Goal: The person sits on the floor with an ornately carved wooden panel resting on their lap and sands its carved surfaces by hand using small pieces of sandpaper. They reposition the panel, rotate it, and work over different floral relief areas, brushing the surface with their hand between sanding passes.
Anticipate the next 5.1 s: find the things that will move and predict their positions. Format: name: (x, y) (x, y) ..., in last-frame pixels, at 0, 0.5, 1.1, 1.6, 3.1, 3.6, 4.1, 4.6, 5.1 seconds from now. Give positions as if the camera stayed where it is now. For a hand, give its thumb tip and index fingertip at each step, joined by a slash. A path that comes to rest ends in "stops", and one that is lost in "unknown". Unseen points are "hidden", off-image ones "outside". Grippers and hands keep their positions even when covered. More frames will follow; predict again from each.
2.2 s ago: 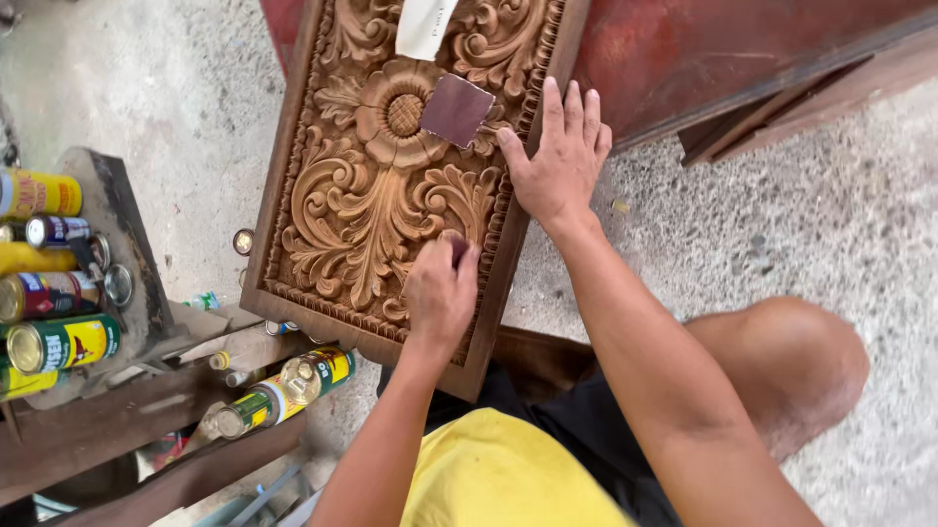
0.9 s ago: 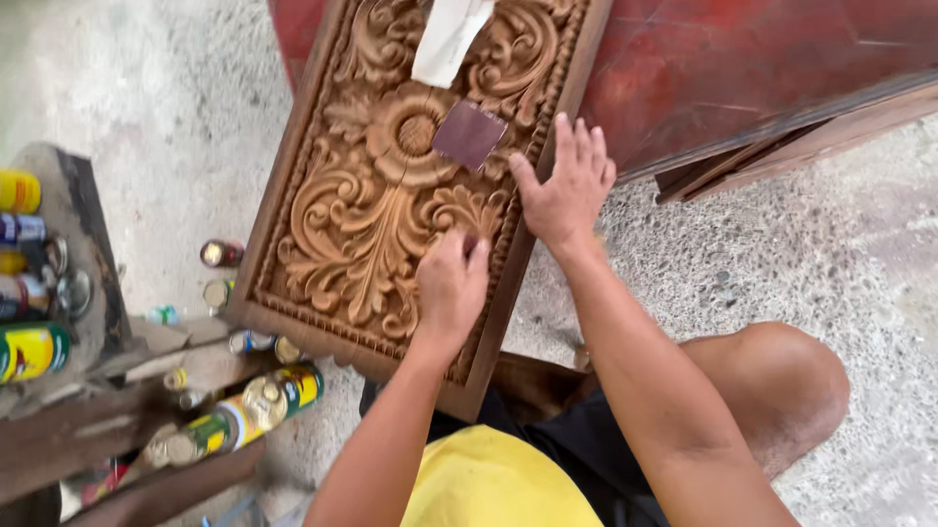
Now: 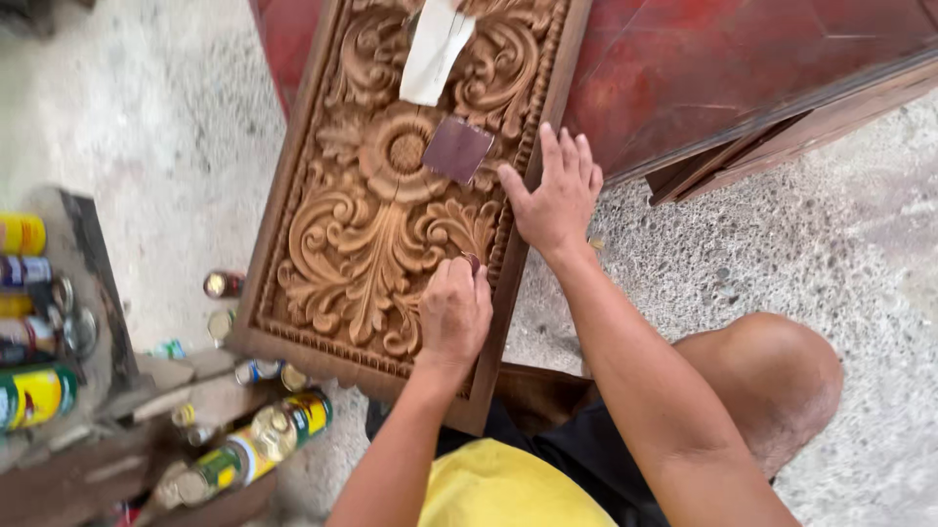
small folded sandpaper: (472, 265) (482, 248) (459, 281) (470, 282) (462, 270) (459, 281) (470, 260) (473, 246) (480, 258)
left hand: (486, 265)/(475, 264) (485, 260)/(478, 261) (480, 276)/(468, 273) (471, 292)/(463, 290) (481, 264)/(469, 262) (464, 285)/(456, 286) (480, 265)/(470, 265) (480, 251)/(469, 251) (481, 271)/(474, 266)

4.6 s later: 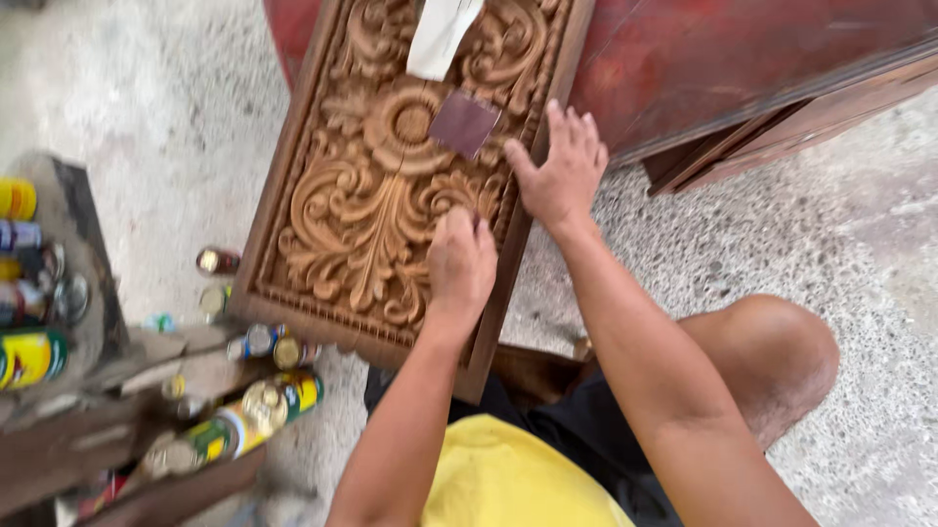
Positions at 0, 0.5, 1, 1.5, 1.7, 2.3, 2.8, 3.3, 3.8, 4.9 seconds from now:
carved wooden panel: (407, 149) (405, 143) (407, 151) (407, 153) (397, 148) (418, 147) (424, 102) (431, 105) (430, 101) (433, 89)
small folded sandpaper: (476, 221) (483, 234) (479, 250) (401, 272) (358, 284) (567, 298) (454, 212) (434, 208) (410, 233) (422, 225)
left hand: (483, 227)/(472, 227) (483, 247)/(477, 242) (484, 254)/(476, 249) (461, 282)/(462, 277) (383, 291)/(375, 289) (321, 280)/(263, 316) (272, 182)/(196, 206) stops
right hand: (500, 138)/(552, 86) (502, 135)/(555, 85) (504, 140)/(556, 91) (503, 135)/(556, 85) (483, 224)/(497, 220) (554, 303)/(551, 294) (436, 222)/(454, 219) (422, 223)/(446, 225) (405, 230)/(431, 232) (415, 244)/(435, 232)

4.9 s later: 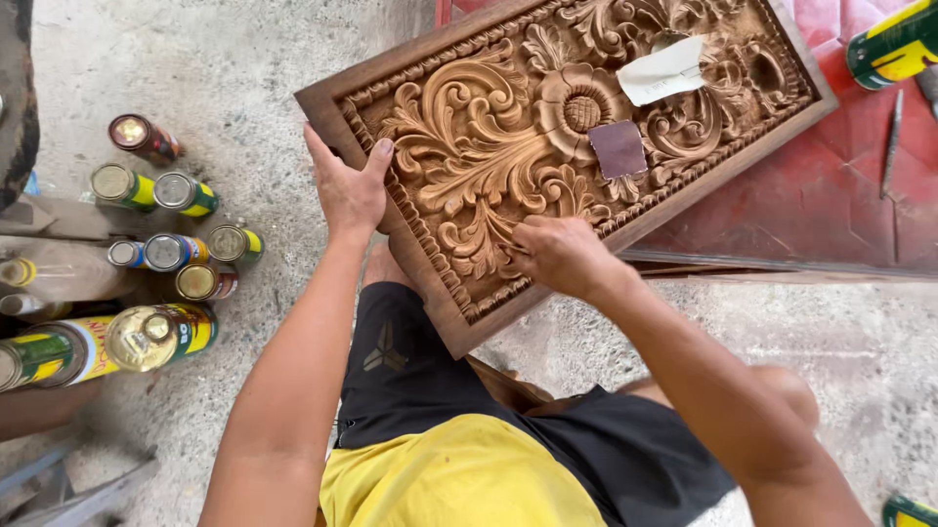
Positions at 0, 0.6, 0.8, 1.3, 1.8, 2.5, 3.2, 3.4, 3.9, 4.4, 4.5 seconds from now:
carved wooden panel: (572, 120) (567, 115) (567, 115) (567, 115) (577, 108) (590, 179) stops
small folded sandpaper: (517, 239) (523, 229) (553, 224) (683, 223) (655, 236) (628, 316) (485, 241) (464, 233) (541, 204) (574, 234) (558, 240)
left hand: (392, 127)/(291, 106) (288, 345)/(233, 331) (285, 384)/(240, 364) (332, 379)/(320, 358) (426, 269)/(390, 245) (307, 162)/(306, 186) (294, 157)/(313, 179) (303, 155)/(307, 172) (305, 157)/(308, 175) stops
right hand: (502, 253)/(527, 252) (524, 232)/(538, 238) (545, 241)/(555, 234) (665, 230)/(670, 217) (646, 245)/(649, 226) (594, 310)/(599, 301) (472, 237)/(479, 234) (455, 233)/(476, 239) (535, 226)/(537, 233) (562, 241)/(564, 245) (545, 256)/(544, 254)

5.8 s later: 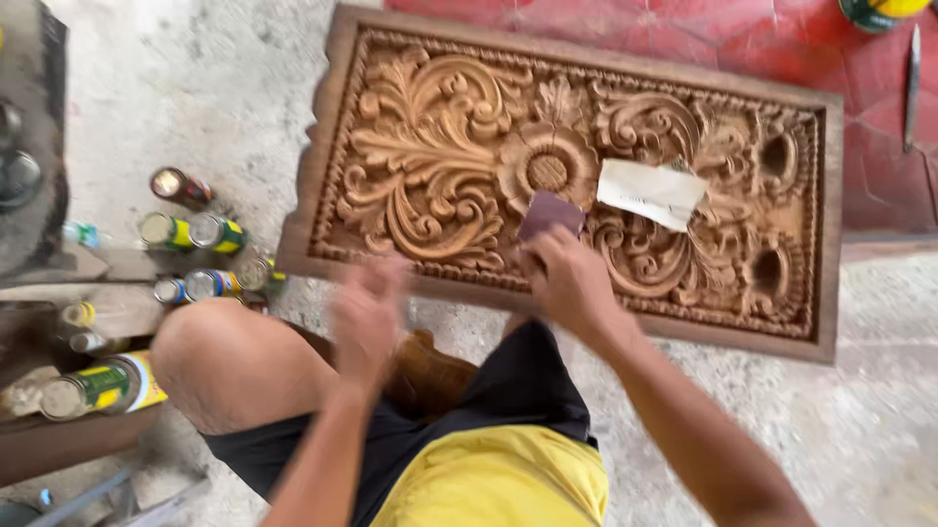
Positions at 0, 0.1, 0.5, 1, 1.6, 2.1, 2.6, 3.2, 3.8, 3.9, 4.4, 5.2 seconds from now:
carved wooden panel: (564, 179) (564, 179) (564, 179) (585, 199) (594, 199) (595, 196) (596, 197) (592, 193) (593, 190) (592, 190) (606, 195) (612, 190)
small folded sandpaper: (528, 259) (506, 265) (416, 290) (461, 259) (480, 255) (485, 251) (499, 259) (481, 259) (480, 254) (500, 258) (465, 254) (470, 254)
square maroon sandpaper: (551, 218) (551, 218) (603, 195) (606, 187) stops
white-backed sandpaper strip: (649, 192) (649, 192) (719, 187) (743, 175) stops
left hand: (400, 272)/(398, 260) (446, 314)/(454, 294) (444, 287)/(441, 281) (481, 270)/(468, 260) (489, 265)/(473, 260) (495, 263)/(479, 259) (494, 271)/(484, 266) (491, 265)/(483, 258) (491, 270)/(489, 261) (492, 270)/(488, 262) (486, 267)/(476, 258) (490, 269)/(485, 260)
right hand: (508, 268)/(512, 263) (480, 322)/(482, 298) (582, 231)/(600, 195) (543, 268)/(571, 227) (539, 263)/(571, 221) stops

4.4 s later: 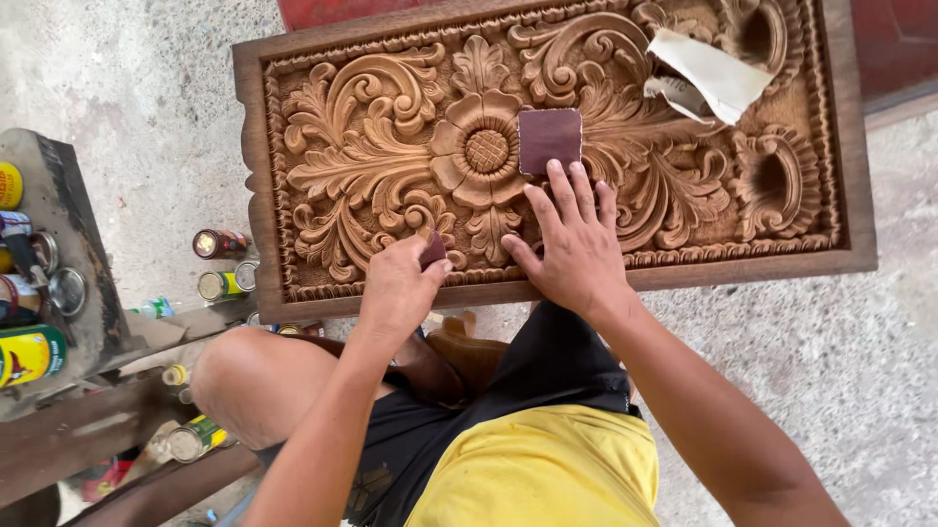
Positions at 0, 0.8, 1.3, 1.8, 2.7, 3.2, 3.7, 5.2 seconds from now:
carved wooden panel: (551, 149) (551, 144) (496, 145) (489, 145) (499, 147) (504, 150) (507, 149) (514, 139)
small folded sandpaper: (432, 252) (435, 252) (515, 316) (483, 266) (478, 263) (473, 259) (467, 260) (486, 261)
left hand: (457, 259)/(446, 252) (459, 261)/(452, 253) (499, 373)/(469, 310) (396, 238)/(350, 210) (394, 239)/(375, 217) (393, 240)/(375, 220) (392, 238)/(374, 217) (394, 231)/(370, 211)
right hand: (508, 240)/(533, 182) (508, 240)/(534, 182) (507, 333)/(513, 297) (482, 270)/(483, 265) (478, 272)/(481, 265) (477, 259)/(478, 253) (481, 262)/(483, 255) (500, 265)/(474, 246)

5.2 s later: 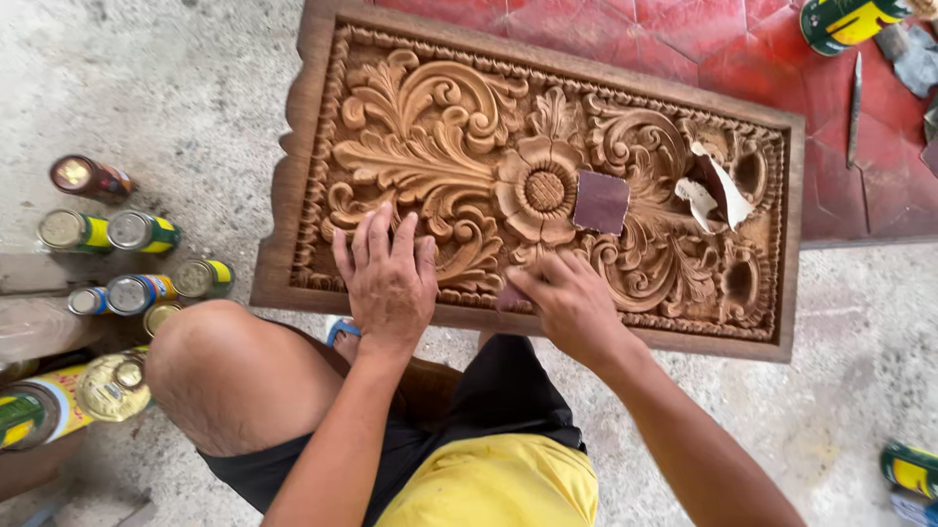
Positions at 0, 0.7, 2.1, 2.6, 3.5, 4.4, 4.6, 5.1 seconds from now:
carved wooden panel: (539, 187) (537, 181) (543, 186) (543, 186) (543, 186) (558, 206) (559, 205) (555, 199)
small folded sandpaper: (511, 294) (511, 311) (478, 289) (474, 281) (436, 288) (476, 256) stops
left hand: (431, 242)/(410, 215) (431, 240)/(409, 211) (391, 368)/(377, 347) (392, 367)/(380, 347) (463, 294)/(446, 291) (474, 255)/(464, 256) (470, 263)/(460, 265) (479, 258)/(468, 257)
right hand: (523, 301)/(505, 278) (515, 304)/(504, 284) (492, 266)/(469, 274) (505, 263)/(474, 259) (552, 339)/(574, 293) (553, 324)/(570, 294) stops

